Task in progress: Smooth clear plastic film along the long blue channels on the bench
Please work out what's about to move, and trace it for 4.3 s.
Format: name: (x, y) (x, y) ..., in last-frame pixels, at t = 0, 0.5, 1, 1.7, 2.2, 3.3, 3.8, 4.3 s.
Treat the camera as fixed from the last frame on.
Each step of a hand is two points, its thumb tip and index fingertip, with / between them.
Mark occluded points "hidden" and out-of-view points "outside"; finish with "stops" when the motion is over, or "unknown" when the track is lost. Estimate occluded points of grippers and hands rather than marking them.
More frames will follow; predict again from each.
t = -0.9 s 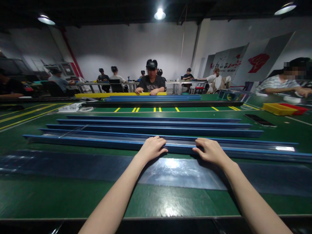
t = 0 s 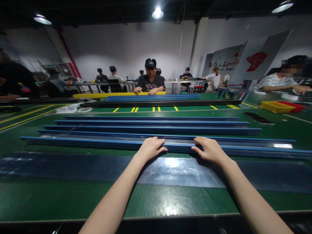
long blue channel lined with clear film: (161, 143) (162, 143) (161, 143) (162, 143) (162, 143) (172, 144) (172, 144) (175, 143)
right hand: (193, 147)/(196, 148) (193, 147)/(196, 148) (192, 147)/(196, 148) (192, 147)/(195, 148) (181, 148)/(184, 147) (196, 146)/(200, 147) (182, 147)/(185, 148) (188, 146)/(192, 148)

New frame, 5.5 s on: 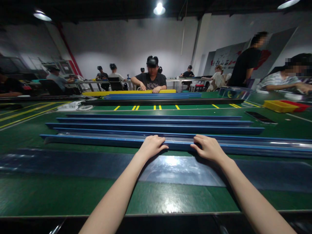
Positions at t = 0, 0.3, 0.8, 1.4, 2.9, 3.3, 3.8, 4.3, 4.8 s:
long blue channel lined with clear film: (177, 142) (177, 142) (177, 142) (177, 142) (178, 142) (179, 142) (189, 143) stops
right hand: (192, 145)/(195, 146) (191, 144)/(195, 147) (192, 144)/(196, 146) (192, 144)/(196, 146) (182, 146)/(185, 145) (182, 144)/(186, 145) (197, 144)/(201, 146) (185, 147)/(189, 146) (184, 145)/(189, 147)

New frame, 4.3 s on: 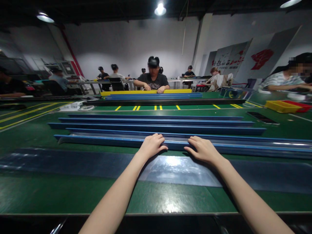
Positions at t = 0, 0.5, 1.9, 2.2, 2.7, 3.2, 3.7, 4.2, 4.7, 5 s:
right hand: (186, 147)/(189, 146) (185, 146)/(189, 148) (189, 145)/(194, 148) (195, 146)/(201, 149) (195, 146)/(200, 149) (195, 146)/(199, 149) (195, 146)/(198, 148) (195, 146)/(198, 148) (193, 146)/(196, 146) (192, 145)/(195, 146)

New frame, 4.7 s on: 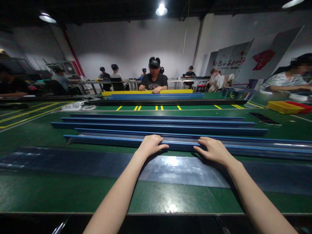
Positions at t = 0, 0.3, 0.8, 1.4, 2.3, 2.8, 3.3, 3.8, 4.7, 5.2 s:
long blue channel lined with clear film: (196, 144) (194, 143) (188, 143) stops
left hand: (169, 146)/(161, 145) (169, 146)/(162, 144) (169, 148)/(164, 145) (157, 148)/(152, 144) (147, 145)/(143, 143) stops
right hand: (195, 146)/(197, 146) (193, 145)/(196, 147) (190, 140)/(193, 146) (165, 149)/(168, 146) (164, 146)/(168, 145) (162, 144)/(166, 143) stops

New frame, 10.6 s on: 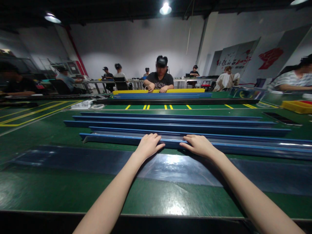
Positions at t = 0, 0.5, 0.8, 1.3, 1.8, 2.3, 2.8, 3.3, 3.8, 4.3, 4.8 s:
long blue channel lined with clear film: (207, 143) (207, 143) (207, 144) (207, 144) (208, 144) (207, 144) (207, 144) (206, 143) (214, 144) stops
right hand: (180, 144)/(183, 143) (180, 144)/(183, 142) (181, 144)/(183, 143) (181, 144)/(183, 142) (180, 144)/(184, 143) (176, 145)/(178, 143) (178, 144)/(178, 143) (179, 144)/(180, 143) (194, 144)/(195, 145) (186, 147)/(188, 145) (183, 146)/(186, 145)

